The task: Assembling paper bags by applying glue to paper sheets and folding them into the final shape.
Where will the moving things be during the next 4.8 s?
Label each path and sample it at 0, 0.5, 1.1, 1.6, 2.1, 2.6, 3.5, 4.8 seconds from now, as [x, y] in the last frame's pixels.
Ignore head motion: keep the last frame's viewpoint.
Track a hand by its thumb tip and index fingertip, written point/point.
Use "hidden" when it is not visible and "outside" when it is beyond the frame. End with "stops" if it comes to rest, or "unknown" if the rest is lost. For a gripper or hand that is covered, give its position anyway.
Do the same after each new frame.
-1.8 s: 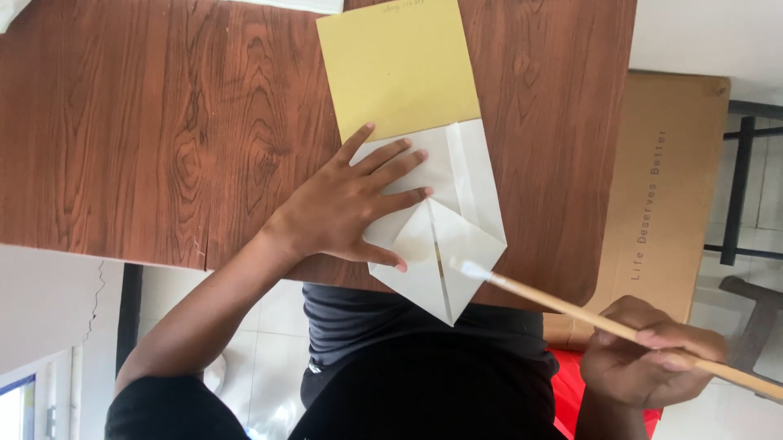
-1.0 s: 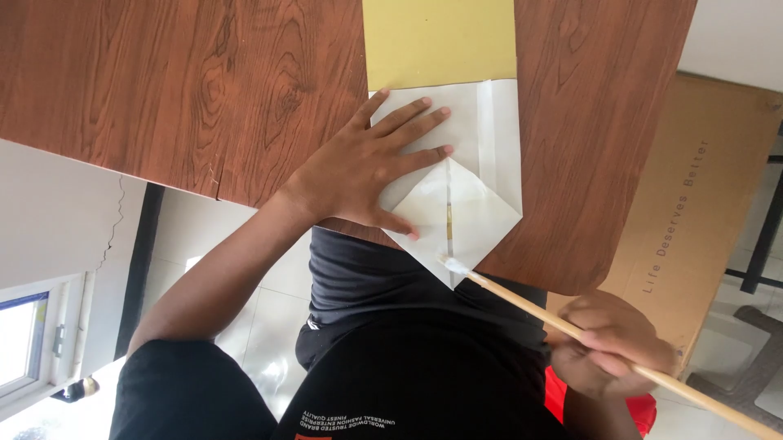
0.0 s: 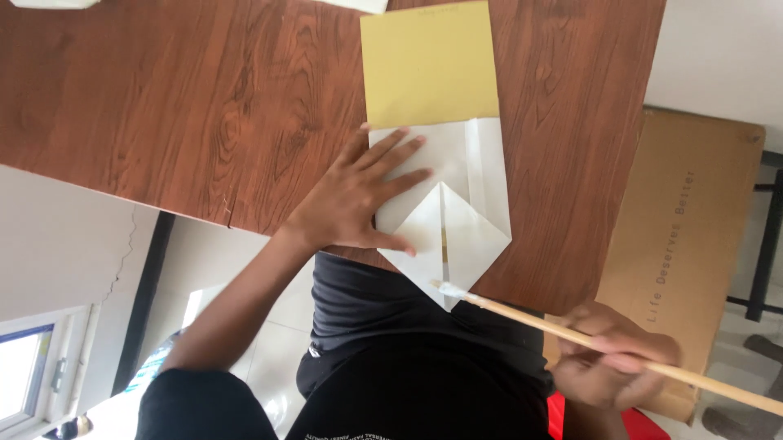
long wooden glue brush: [618, 352] [620, 317] [650, 309] [747, 261] outside outside [542, 229] [570, 215]
white paper bag with folded bottom: [440, 202] [436, 202] [447, 219] [401, 93] [398, 83] [387, 91] [385, 92] [394, 92]
yellow cardboard template: [432, 93] [427, 92] [422, 111] outside outside outside stops
left hand: [415, 252]/[430, 168] [397, 85]/[355, 30] [405, 96]/[358, 47] outside [355, 167]/[356, 141] [353, 161]/[357, 143] [352, 166]/[362, 155] [351, 164]/[365, 153]
right hand: [629, 365]/[599, 340] [647, 359]/[640, 334] [670, 337]/[655, 312] outside/[765, 275] outside outside [522, 221]/[516, 210] [557, 209]/[548, 198]

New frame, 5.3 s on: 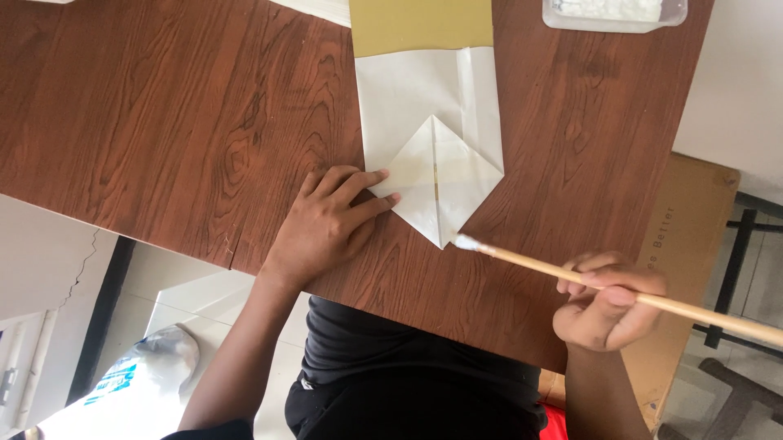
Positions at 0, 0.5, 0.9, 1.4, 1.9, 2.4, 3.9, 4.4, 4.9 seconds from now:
long wooden glue brush: [624, 291] [629, 281] [636, 274] [734, 181] outside outside outside stops
white paper bag with folded bottom: [431, 137] [432, 139] [432, 137] [433, 139] [418, 174] [419, 172] [425, 171] stops
left hand: [374, 209]/[393, 200] [375, 210]/[394, 201] [373, 210]/[394, 199] [372, 209]/[391, 207] [370, 213]/[379, 191] [384, 200]/[378, 182] [382, 185]/[383, 183] [387, 185]/[390, 182] [396, 181]/[393, 175]
right hand: [623, 290]/[600, 277] [629, 280]/[607, 265] [647, 276]/[619, 265] outside/[740, 175] outside outside/[698, 45] [453, 174]/[451, 167] stops

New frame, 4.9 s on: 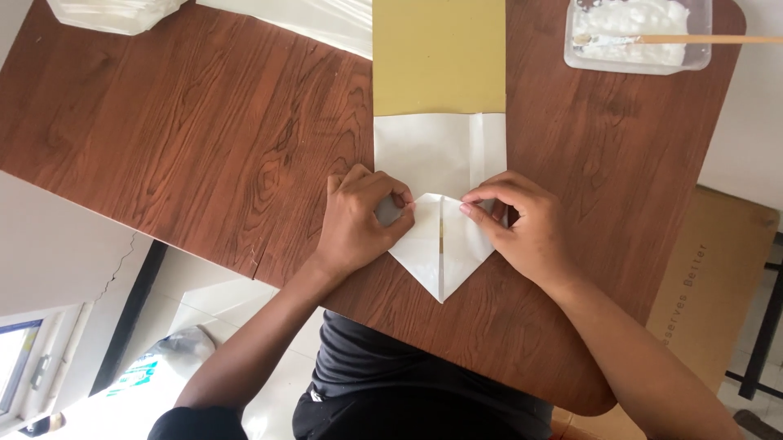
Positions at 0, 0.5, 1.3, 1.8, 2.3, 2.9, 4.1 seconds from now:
left hand: [410, 206]/[407, 200] [409, 208]/[414, 201] [405, 210]/[410, 205] [401, 211]/[408, 209] [397, 214]/[405, 212] [406, 225]/[420, 237] [395, 273]/[435, 255]
right hand: [469, 203]/[464, 197] [472, 202]/[467, 202] [471, 212]/[464, 214] [470, 217]/[463, 219] [472, 217]/[465, 222] [476, 223]/[470, 228] [482, 270]/[456, 264]

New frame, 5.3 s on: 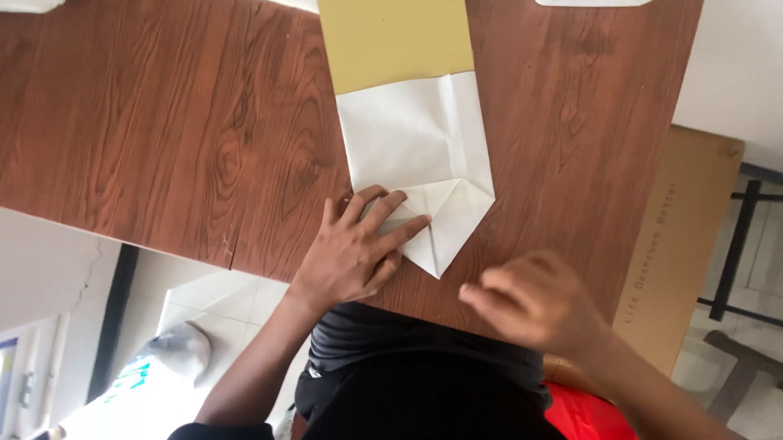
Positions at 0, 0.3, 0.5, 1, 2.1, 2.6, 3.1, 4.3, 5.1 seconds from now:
left hand: [396, 247]/[426, 218] [404, 246]/[420, 224] [408, 241]/[418, 227] [404, 235]/[417, 226] [411, 245]/[417, 225] [406, 237]/[417, 227] [397, 231]/[416, 227] [403, 251]/[412, 219] [403, 251]/[417, 223]
right hand: [476, 286]/[478, 289] [447, 283]/[454, 286] [442, 283]/[450, 288] [444, 267]/[453, 259] [452, 283]/[439, 275] [444, 266]/[437, 276] [437, 254]/[441, 260] [431, 209]/[435, 209] [444, 206]/[451, 211]

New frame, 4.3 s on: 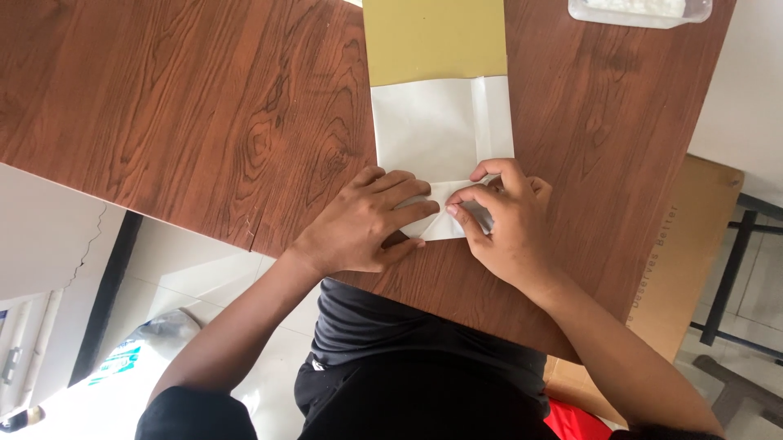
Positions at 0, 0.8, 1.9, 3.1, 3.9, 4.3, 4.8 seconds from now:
white paper bag with folded bottom: [443, 156] [442, 159] [440, 166] [433, 293] [442, 351] outside outside
yellow cardboard template: [437, 51] [437, 51] hidden [415, 175] [203, 282] [178, 221] [507, 169]
left hand: [423, 244]/[434, 213] [422, 244]/[437, 218] [461, 255]/[455, 226] [362, 394]/[368, 368] outside/[122, 398] [22, 338]/[54, 304] [571, 222]/[558, 151]
right hand: [452, 206]/[456, 205] [465, 203]/[472, 208] [474, 212]/[480, 227] [448, 367]/[438, 370] [545, 402]/[546, 400] [749, 396]/[765, 378] [714, 348]/[693, 336]

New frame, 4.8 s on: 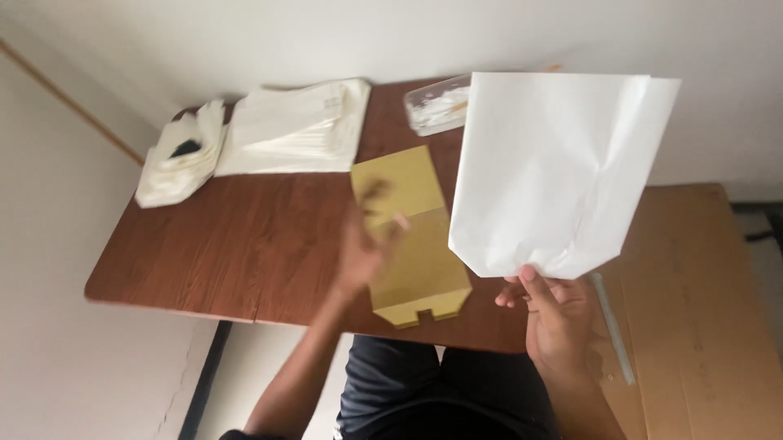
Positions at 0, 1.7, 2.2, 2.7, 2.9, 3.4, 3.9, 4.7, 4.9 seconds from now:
white paper bag with folded bottom: [557, 171] [210, 101] [189, 137] [194, 125] [194, 125] [194, 125] [194, 125] hidden hidden
small black charger plug: [186, 149] hidden [177, 119] [190, 139] [194, 146] [194, 146] [194, 146] [194, 146] hidden
right hand: [527, 270]/[519, 270] [213, 118]/[222, 126] [181, 143]/[193, 167] [403, 118]/[404, 124] [497, 92]/[496, 110] [542, 94]/[528, 114] [539, 102]/[526, 116] [542, 107]/[531, 121] [519, 101]/[516, 118]

